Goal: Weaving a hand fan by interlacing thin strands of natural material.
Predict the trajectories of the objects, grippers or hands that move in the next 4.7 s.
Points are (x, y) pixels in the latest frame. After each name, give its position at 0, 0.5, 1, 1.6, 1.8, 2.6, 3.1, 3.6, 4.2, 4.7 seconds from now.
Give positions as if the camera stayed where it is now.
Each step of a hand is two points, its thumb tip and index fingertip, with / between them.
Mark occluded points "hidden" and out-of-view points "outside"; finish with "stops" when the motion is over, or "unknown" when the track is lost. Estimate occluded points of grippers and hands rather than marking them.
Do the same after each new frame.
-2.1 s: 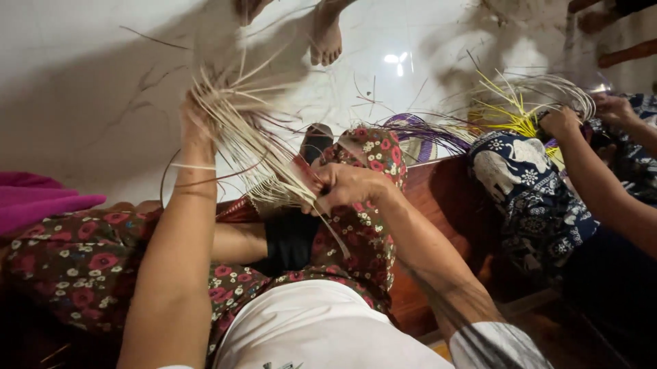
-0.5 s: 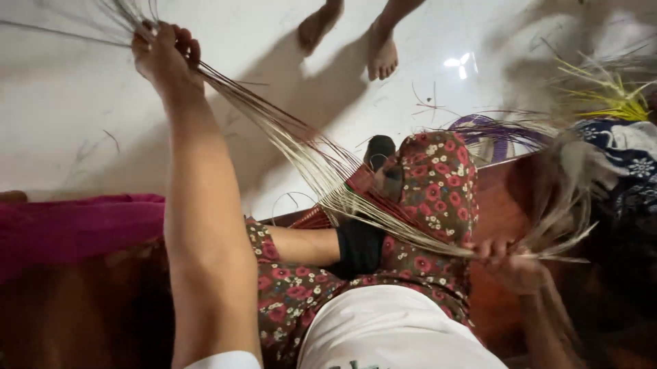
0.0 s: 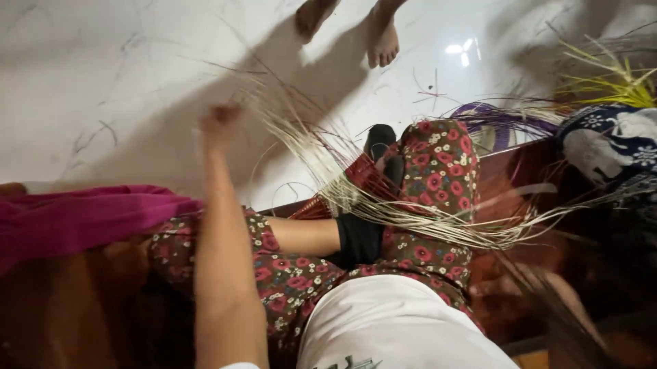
left hand: (242, 108)/(226, 112) (322, 187)/(316, 187) (316, 186)/(315, 188) (316, 190)/(315, 190) (317, 190)/(314, 188) (341, 139)/(336, 142) (344, 143)/(342, 144) (357, 154)/(351, 143) (381, 184)/(379, 172) (356, 162)/(359, 156)
right hand: (599, 231)/(589, 247) (373, 151)/(371, 145) (355, 161)/(358, 157) (355, 167)/(348, 153) (354, 162)/(350, 149) (354, 157)/(354, 155) (354, 157)/(350, 151) (356, 148)/(352, 138) (437, 84)/(429, 85) (354, 161)/(355, 162)

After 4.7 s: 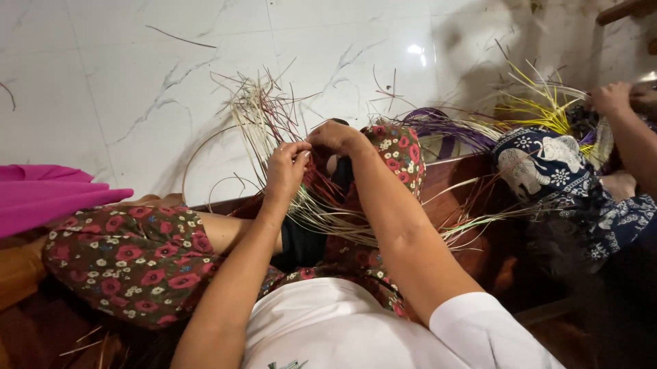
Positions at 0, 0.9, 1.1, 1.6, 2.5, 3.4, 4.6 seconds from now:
partly woven fan of cream and red strands: (303, 179) (305, 177) (309, 179) (310, 189) (303, 173) (298, 171) (285, 185)
left hand: (307, 154)/(311, 148) (303, 146)/(298, 148) (302, 148)/(291, 144) (317, 152)/(308, 156) (315, 154)/(310, 154) (311, 151)/(306, 149) (306, 129)/(308, 149)
right hand: (305, 152)/(307, 153) (306, 146)/(311, 151) (319, 129)/(314, 136) (318, 106)/(312, 108) (409, 59)/(400, 55) (396, 67)/(392, 63) (302, 131)/(289, 133)

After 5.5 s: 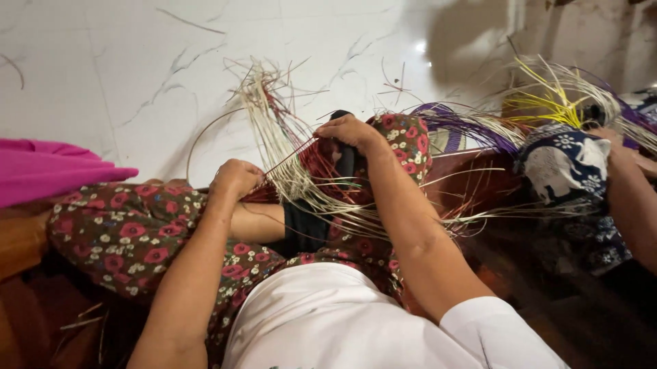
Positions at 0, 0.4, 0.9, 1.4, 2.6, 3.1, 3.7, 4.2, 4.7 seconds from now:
partly woven fan of cream and red strands: (296, 172) (295, 168) (293, 170) (284, 163) (290, 162) (282, 163) stops
left hand: (259, 181)/(261, 176) (247, 174)/(249, 173) (72, 187)/(60, 178) (75, 277)/(81, 263) (262, 170)/(267, 166) (253, 166)/(256, 162) (256, 163)/(258, 160) (258, 166)/(258, 159) (262, 164)/(260, 159)
right hand: (318, 136)/(317, 135) (313, 138)/(315, 141) (314, 135)/(314, 139) (308, 130)/(310, 137) (298, 143)/(301, 132) (270, 174)/(275, 169) (270, 170)/(280, 160) (252, 146)/(265, 141) (269, 170)/(279, 165)

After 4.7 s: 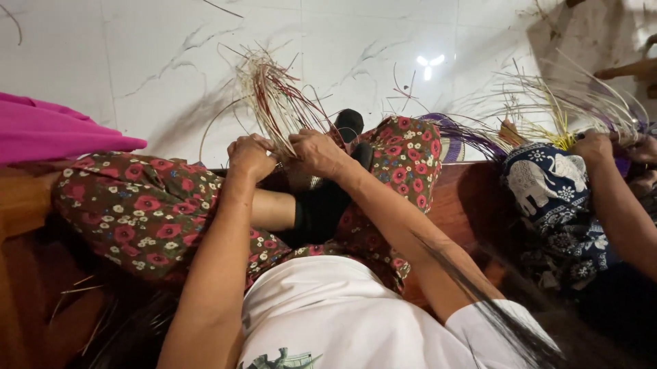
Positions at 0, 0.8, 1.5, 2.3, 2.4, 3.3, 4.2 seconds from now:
right hand: (284, 162)/(294, 158) (278, 141)/(290, 137) (288, 146)/(300, 143) (295, 156)/(306, 147) stops

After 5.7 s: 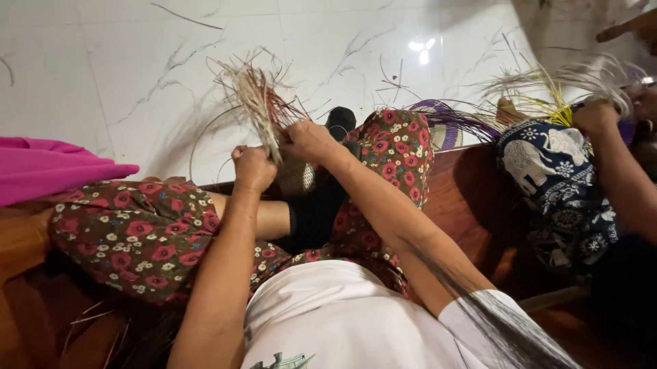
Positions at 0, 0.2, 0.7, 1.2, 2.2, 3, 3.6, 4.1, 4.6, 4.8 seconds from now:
left hand: (267, 163)/(268, 163) (266, 166)/(267, 165) (269, 161)/(268, 162) (268, 160)/(271, 160) (268, 166)/(271, 165) (271, 159)/(271, 160) (281, 159)/(274, 161) (277, 165)/(276, 165) (273, 168)/(270, 167) (281, 161)/(280, 162)
right hand: (282, 148)/(291, 144) (289, 158)/(293, 152) (284, 151)/(292, 146) (282, 140)/(290, 137) (276, 136)/(285, 127) (291, 146)/(300, 141) (292, 152)/(301, 148) (288, 135)/(293, 131) (295, 144)/(304, 141) (299, 141)/(305, 138)

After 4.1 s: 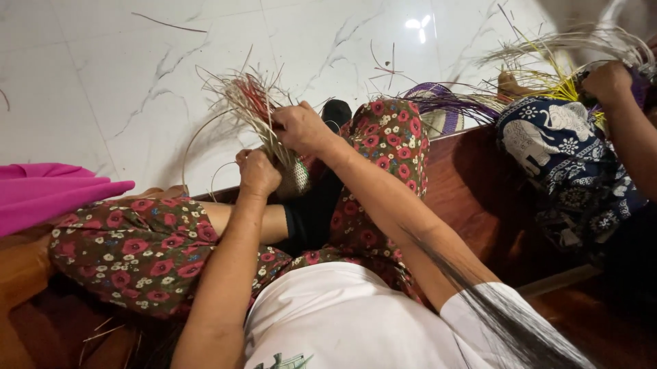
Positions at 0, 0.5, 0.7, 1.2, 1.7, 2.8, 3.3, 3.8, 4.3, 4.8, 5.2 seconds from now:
partly woven fan of cream and red strands: (288, 166) (290, 165) (290, 165) (290, 165) (286, 165) (282, 159) (283, 164) (285, 163) (287, 159) (280, 159) (283, 153)
left hand: (270, 168)/(269, 168) (268, 170)/(266, 169) (275, 163)/(274, 164) (274, 163)/(269, 166) (272, 156)/(270, 159) (271, 163)/(266, 161) (277, 157)/(267, 158) (271, 159)/(268, 159) (272, 158)/(272, 153) (275, 170)/(274, 166) (273, 160)/(273, 160)
right hand: (276, 137)/(282, 132) (285, 145)/(294, 141) (288, 142)/(295, 138) (288, 150)/(293, 144) (287, 146)/(292, 141) (278, 139)/(283, 135) (288, 156)/(296, 144) (289, 154)/(296, 145) (288, 141)/(296, 134) (292, 141)/(291, 139) (287, 134)/(292, 137)

